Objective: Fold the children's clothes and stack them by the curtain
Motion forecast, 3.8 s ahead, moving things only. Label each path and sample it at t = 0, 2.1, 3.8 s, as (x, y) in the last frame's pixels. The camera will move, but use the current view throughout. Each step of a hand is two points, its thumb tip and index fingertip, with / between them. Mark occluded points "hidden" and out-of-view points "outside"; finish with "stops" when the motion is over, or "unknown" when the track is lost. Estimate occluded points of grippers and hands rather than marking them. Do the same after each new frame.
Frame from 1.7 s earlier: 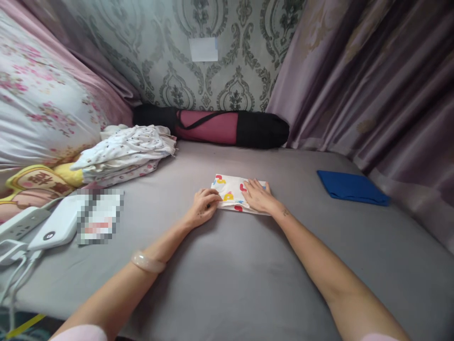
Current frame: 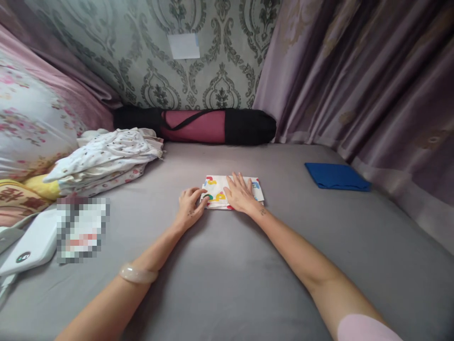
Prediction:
folded white cloth with colorful prints: (232, 192) (264, 187) (351, 174)
right hand: (223, 189)/(225, 178) (278, 193)/(277, 185) (371, 181)/(364, 178)

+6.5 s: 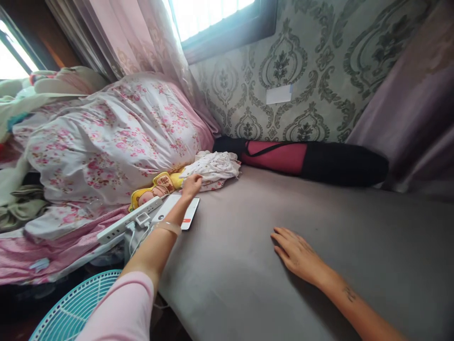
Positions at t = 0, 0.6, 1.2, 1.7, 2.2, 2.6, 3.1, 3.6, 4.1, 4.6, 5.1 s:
white baby shirt with hippo print: (211, 166) (216, 163) (221, 160) (249, 158) (301, 183) (307, 191) (336, 224) (336, 245) (329, 243) (326, 244) (320, 238)
right hand: (278, 247)/(271, 238) (278, 243)/(270, 235) (278, 244)/(270, 235) (279, 244)/(271, 235) (309, 220)/(299, 210) (334, 213)/(323, 204) (384, 208)/(380, 204) (384, 210)/(384, 210) (376, 213)/(374, 213) (370, 219)/(367, 211) (377, 219)/(366, 220)

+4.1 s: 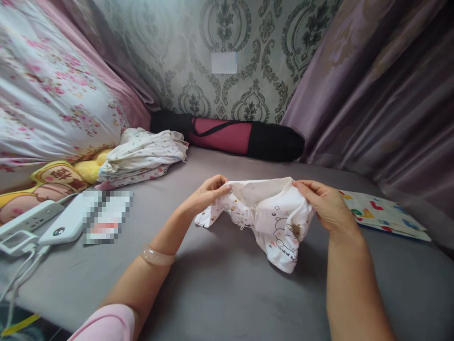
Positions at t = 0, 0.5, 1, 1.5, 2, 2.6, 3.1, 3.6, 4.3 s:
white baby shirt with hippo print: (262, 216) (260, 218) (255, 215) (254, 185) (269, 197) (272, 164) (276, 178) (265, 197) (261, 187)
left hand: (233, 187)/(228, 189) (236, 189)/(233, 191) (233, 173)/(230, 175) (229, 134)/(221, 144) (240, 141)/(235, 144) (241, 132)/(236, 132) (242, 133)/(235, 136) (238, 152)/(234, 154) (241, 145)/(238, 145)
right hand: (295, 184)/(293, 184) (291, 190)/(290, 183) (295, 191)/(288, 192) (338, 144)/(327, 144) (334, 154)/(322, 154) (331, 143)/(324, 146) (330, 147)/(322, 151) (322, 177)/(311, 178) (323, 167)/(311, 166)

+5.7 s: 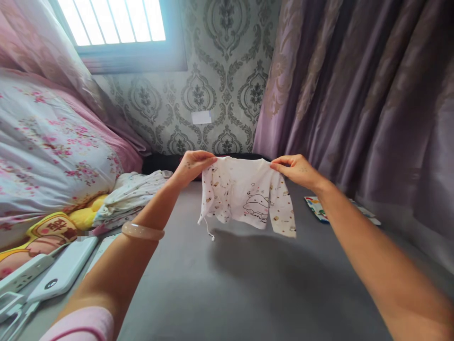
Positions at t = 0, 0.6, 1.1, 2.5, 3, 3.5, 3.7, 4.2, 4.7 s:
white baby shirt with hippo print: (242, 193) (247, 193) (242, 187) (236, 310) (238, 295) (241, 266) (241, 254) (240, 237) (238, 233)
right hand: (270, 164)/(268, 167) (269, 163)/(267, 167) (270, 153)/(267, 157) (278, 226)/(276, 230) (260, 233)/(259, 237) (261, 221)/(260, 226) (260, 214)/(259, 217) (257, 205)/(256, 207) (261, 198)/(259, 204)

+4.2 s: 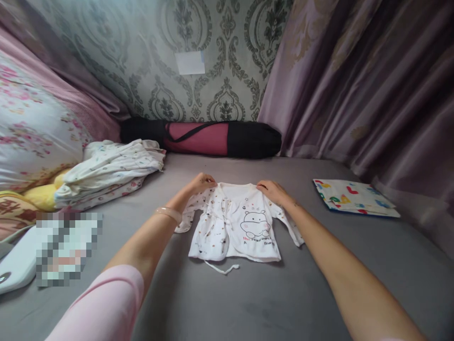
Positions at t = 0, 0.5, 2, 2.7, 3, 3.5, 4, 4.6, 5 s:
left hand: (218, 184)/(215, 186) (216, 182)/(214, 179) (271, 202)/(264, 190) (273, 204)/(267, 191) (219, 197)/(216, 186) (184, 217)/(174, 224) (160, 201)/(171, 199) (165, 194)/(161, 197) (161, 190)/(158, 188)
right hand: (258, 187)/(256, 188) (263, 178)/(260, 185) (315, 202)/(313, 203) (316, 209)/(310, 206) (313, 203)/(311, 200) (227, 189)/(219, 189) (211, 190)/(207, 188) (205, 191)/(205, 188) (202, 191)/(205, 188)

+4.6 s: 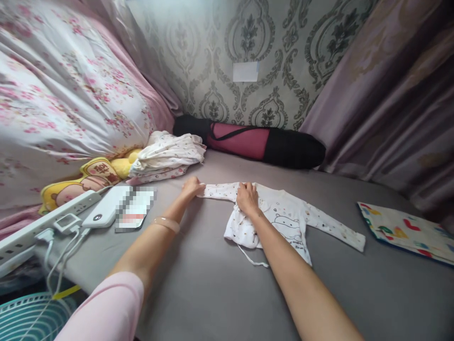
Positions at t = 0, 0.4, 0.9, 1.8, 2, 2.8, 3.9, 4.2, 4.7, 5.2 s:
white baby shirt with hippo print: (268, 220) (269, 221) (268, 220) (268, 220) (268, 220) (263, 219) (268, 220) (269, 218) (280, 226) (277, 225)
left hand: (204, 185)/(200, 186) (202, 180)/(199, 179) (218, 183)/(222, 181) (200, 186)/(200, 179) (199, 184)/(198, 179) (250, 192)/(253, 186) (256, 240)/(255, 239) (256, 238)/(254, 234) (264, 228)/(265, 230) (286, 272)/(285, 265)
right hand: (240, 190)/(238, 187) (237, 190)/(239, 187) (237, 190)/(239, 186) (238, 190)/(239, 187) (238, 189)/(238, 187) (257, 188)/(255, 189) (263, 242)/(263, 232) (268, 236)/(264, 234) (275, 224)/(267, 220) (270, 227)/(260, 219)

